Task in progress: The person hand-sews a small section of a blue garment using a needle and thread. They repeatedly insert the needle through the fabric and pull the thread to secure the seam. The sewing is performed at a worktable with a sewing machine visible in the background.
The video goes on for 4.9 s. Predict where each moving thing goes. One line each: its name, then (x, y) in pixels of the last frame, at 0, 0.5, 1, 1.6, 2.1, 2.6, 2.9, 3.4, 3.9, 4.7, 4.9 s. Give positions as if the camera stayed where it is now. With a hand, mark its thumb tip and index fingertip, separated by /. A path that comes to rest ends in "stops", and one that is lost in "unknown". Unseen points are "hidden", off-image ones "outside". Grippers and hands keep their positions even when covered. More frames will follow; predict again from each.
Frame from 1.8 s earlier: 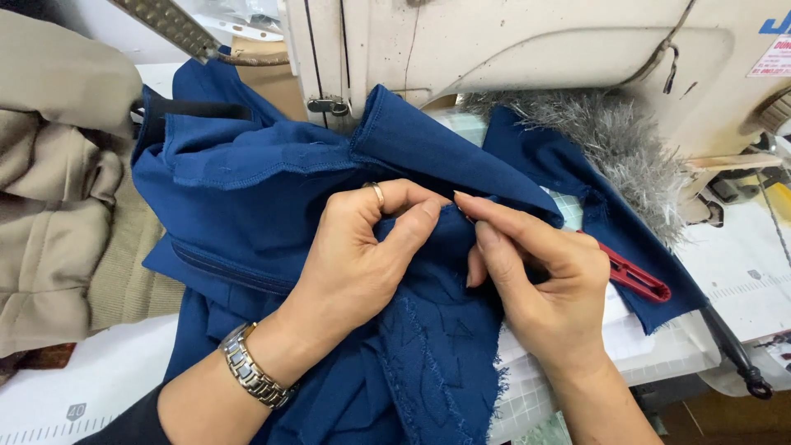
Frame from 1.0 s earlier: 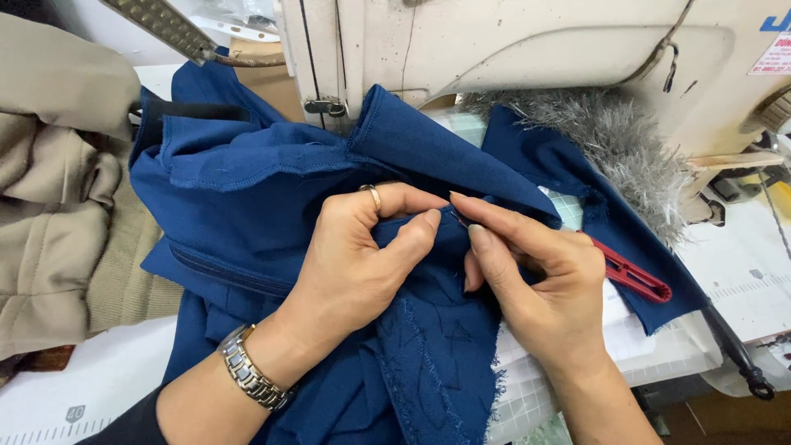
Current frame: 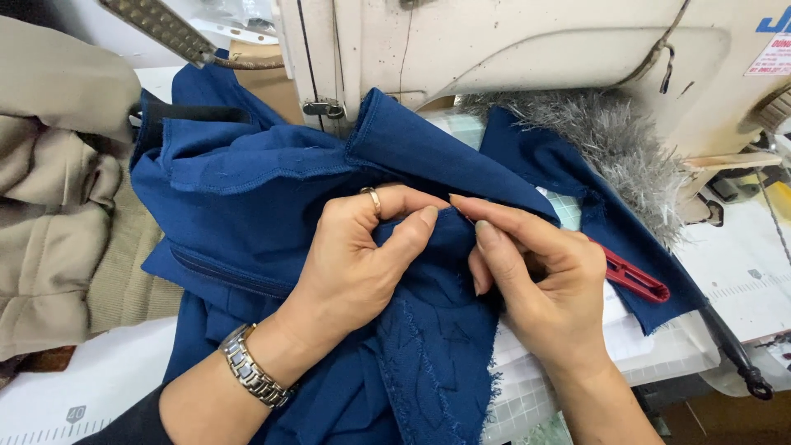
blue-handled seam ripper: (471, 222) (468, 223) (463, 227) (459, 227) (469, 222) (494, 218) (473, 220) (475, 218) (464, 222) stops
left hand: (432, 211)/(450, 211) (434, 221)/(451, 211) (432, 221)/(448, 210) (432, 223)/(448, 209) (424, 210)/(449, 211) (452, 232)/(455, 220) (441, 219)/(450, 214) (426, 203)/(451, 212) (427, 204)/(449, 209) (430, 215)/(446, 212) (438, 218)/(449, 213)
right hand: (481, 228)/(456, 204) (479, 228)/(454, 202) (473, 233)/(455, 200) (469, 234)/(452, 200) (479, 228)/(455, 203) (493, 225)/(487, 214) (486, 228)/(467, 206) (487, 224)/(465, 203) (474, 230)/(465, 212) stops

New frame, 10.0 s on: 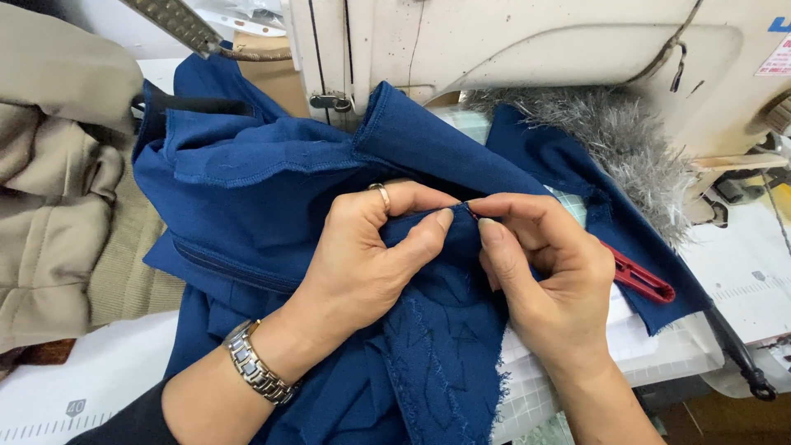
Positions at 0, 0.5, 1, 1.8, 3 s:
blue-handled seam ripper: (476, 219) (481, 220) (474, 220) (554, 237) (533, 238)
left hand: (447, 216)/(461, 210) (451, 216)/(466, 213) (442, 214)/(457, 207) (462, 236)/(463, 234) (451, 227)/(464, 230)
right hand: (487, 225)/(478, 209) (494, 223)/(483, 213) (485, 225)/(472, 202) (518, 209)/(518, 226) (498, 216)/(496, 210)

